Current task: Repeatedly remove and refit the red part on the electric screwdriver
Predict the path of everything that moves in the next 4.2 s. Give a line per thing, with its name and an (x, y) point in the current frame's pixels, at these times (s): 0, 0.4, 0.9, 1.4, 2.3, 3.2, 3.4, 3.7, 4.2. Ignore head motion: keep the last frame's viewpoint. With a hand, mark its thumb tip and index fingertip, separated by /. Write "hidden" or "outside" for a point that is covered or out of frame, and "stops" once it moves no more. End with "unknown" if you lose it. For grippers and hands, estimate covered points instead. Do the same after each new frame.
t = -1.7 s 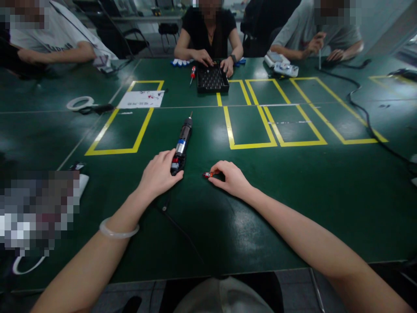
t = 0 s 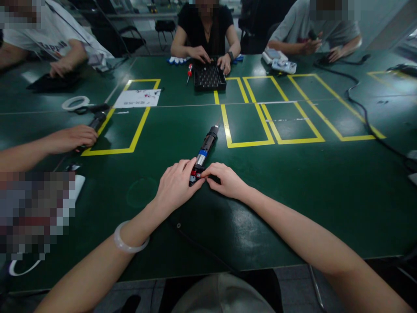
black corded electric screwdriver: (204, 153) (198, 149) (138, 136) (121, 133) (119, 135) stops
small red part: (199, 176) (192, 171) (138, 154) (124, 153) (197, 174) (203, 180) (202, 178) stops
left hand: (202, 178)/(197, 160) (194, 173)/(189, 155) (146, 153)/(131, 142) (131, 155)/(118, 149) (196, 176)/(198, 168) (202, 184)/(204, 181) (196, 179)/(197, 171) (130, 153)/(109, 141) (132, 159)/(117, 148)

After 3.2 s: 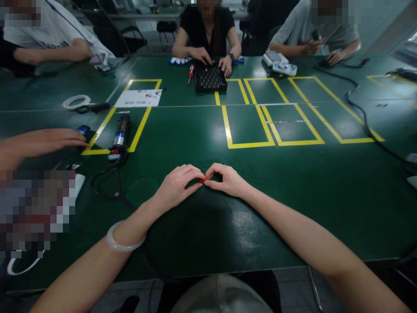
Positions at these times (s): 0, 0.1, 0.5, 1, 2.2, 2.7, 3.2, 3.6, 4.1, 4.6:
black corded electric screwdriver: (121, 135) (121, 135) (121, 135) (122, 136) (204, 155) (201, 154) (202, 154) (177, 143) (120, 132) (117, 133)
small red part: (204, 181) (203, 178) (203, 177) (203, 176) (206, 174) (204, 174) (205, 174) (178, 164) (123, 150) (117, 146)
left hand: (203, 184)/(204, 181) (197, 180)/(197, 171) (131, 153)/(110, 141) (133, 159)/(118, 147) (202, 183)/(200, 161) (203, 182)/(199, 161) (205, 176)/(200, 159) (180, 166)/(172, 152) (129, 150)/(115, 141) (124, 148)/(116, 149)
right hand: (205, 183)/(207, 180) (206, 181)/(208, 179) (207, 180)/(208, 177) (208, 179)/(207, 176) (209, 177)/(211, 176) (211, 177)/(207, 177) (213, 176)/(204, 172) stops

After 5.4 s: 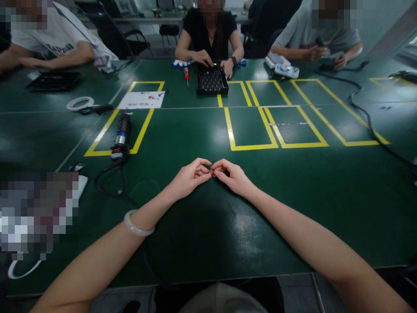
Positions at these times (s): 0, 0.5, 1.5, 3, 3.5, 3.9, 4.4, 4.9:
black corded electric screwdriver: (121, 136) (121, 136) (121, 136) (208, 154) (210, 152) (187, 142) (130, 134) (121, 135)
small red part: (212, 172) (213, 173) (211, 173) (208, 174) (210, 172) (183, 163) (131, 153) (125, 152)
left hand: (213, 176)/(212, 165) (211, 177)/(211, 165) (132, 155)/(117, 152) (207, 183)/(206, 161) (209, 176)/(205, 156) (186, 165)/(180, 148) (137, 153)/(124, 142) (132, 154)/(121, 153)

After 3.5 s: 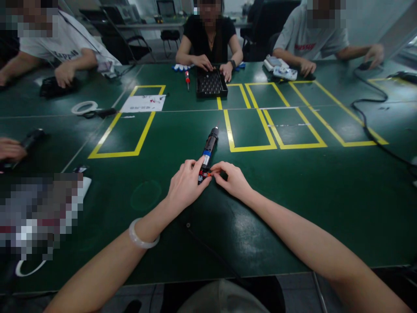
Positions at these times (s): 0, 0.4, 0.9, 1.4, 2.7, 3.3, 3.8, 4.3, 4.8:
black corded electric screwdriver: (208, 154) (186, 144) (132, 138) (123, 138) (126, 137) (126, 137) (126, 137) (160, 141) (194, 145)
small red part: (209, 174) (183, 165) (133, 155) (127, 154) (210, 174) stops
left hand: (208, 178)/(205, 158) (186, 167)/(180, 151) (139, 155)/(126, 144) (134, 156)/(123, 155) (211, 178)/(211, 174) (211, 176)/(209, 171) (145, 151)/(128, 138) unknown

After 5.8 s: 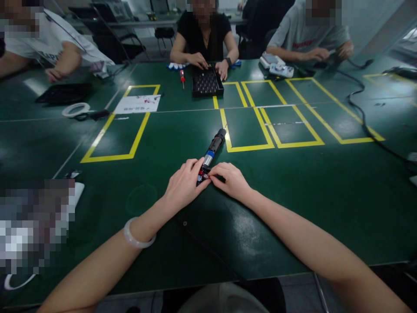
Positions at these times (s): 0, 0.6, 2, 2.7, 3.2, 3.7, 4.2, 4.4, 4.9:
black corded electric screwdriver: (210, 156) (211, 156) (111, 140) (112, 142) (112, 142) (112, 142) (114, 140) (117, 141) (170, 146)
small red part: (206, 177) (207, 175) (118, 151) (201, 174) (203, 180) (205, 180) (207, 175) stops
left hand: (208, 179)/(204, 160) (208, 179)/(207, 159) (125, 150)/(117, 152) (201, 178)/(202, 172) (205, 184)/(204, 178) (198, 174)/(198, 172) (133, 154)/(112, 148) (134, 157)/(116, 149) (176, 168)/(168, 148)
right hand: (211, 177)/(209, 179) (218, 169)/(215, 169) (217, 170)/(214, 171) (214, 174)/(209, 173) (206, 182)/(207, 180) (208, 183)/(208, 179) (209, 179)/(210, 174) (209, 176)/(211, 171) (209, 175)/(211, 170)

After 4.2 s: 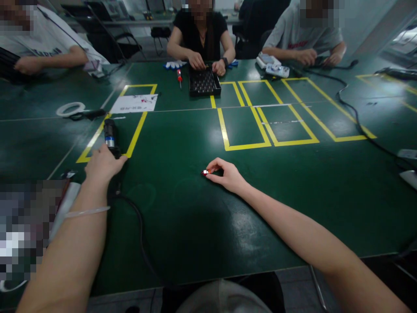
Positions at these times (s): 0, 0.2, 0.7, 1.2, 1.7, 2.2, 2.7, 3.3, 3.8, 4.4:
black corded electric screwdriver: (111, 139) (114, 140) (168, 145) (204, 158) (204, 158) (198, 153) (142, 138) (116, 139) (115, 143) (115, 143)
small red part: (205, 173) (205, 170) (205, 170) (202, 178) (200, 178) (194, 173) (145, 155) (125, 154) (156, 154) (202, 179)
left hand: (130, 153)/(108, 148) (131, 156)/(113, 149) (174, 166)/(165, 147) (200, 183)/(201, 161) (203, 182)/(200, 160) (196, 175)/(192, 155) (151, 154)/(137, 144) (132, 157)/(117, 152) (157, 155)/(156, 154) (201, 182)/(206, 181)
right hand: (207, 177)/(208, 172) (206, 174)/(208, 169) (207, 173)/(209, 168) (203, 181)/(205, 181) (205, 180)/(202, 181) (212, 173)/(207, 175) (212, 172)/(208, 175) (212, 174)/(208, 176) (211, 173)/(207, 175) (204, 181)/(203, 181)

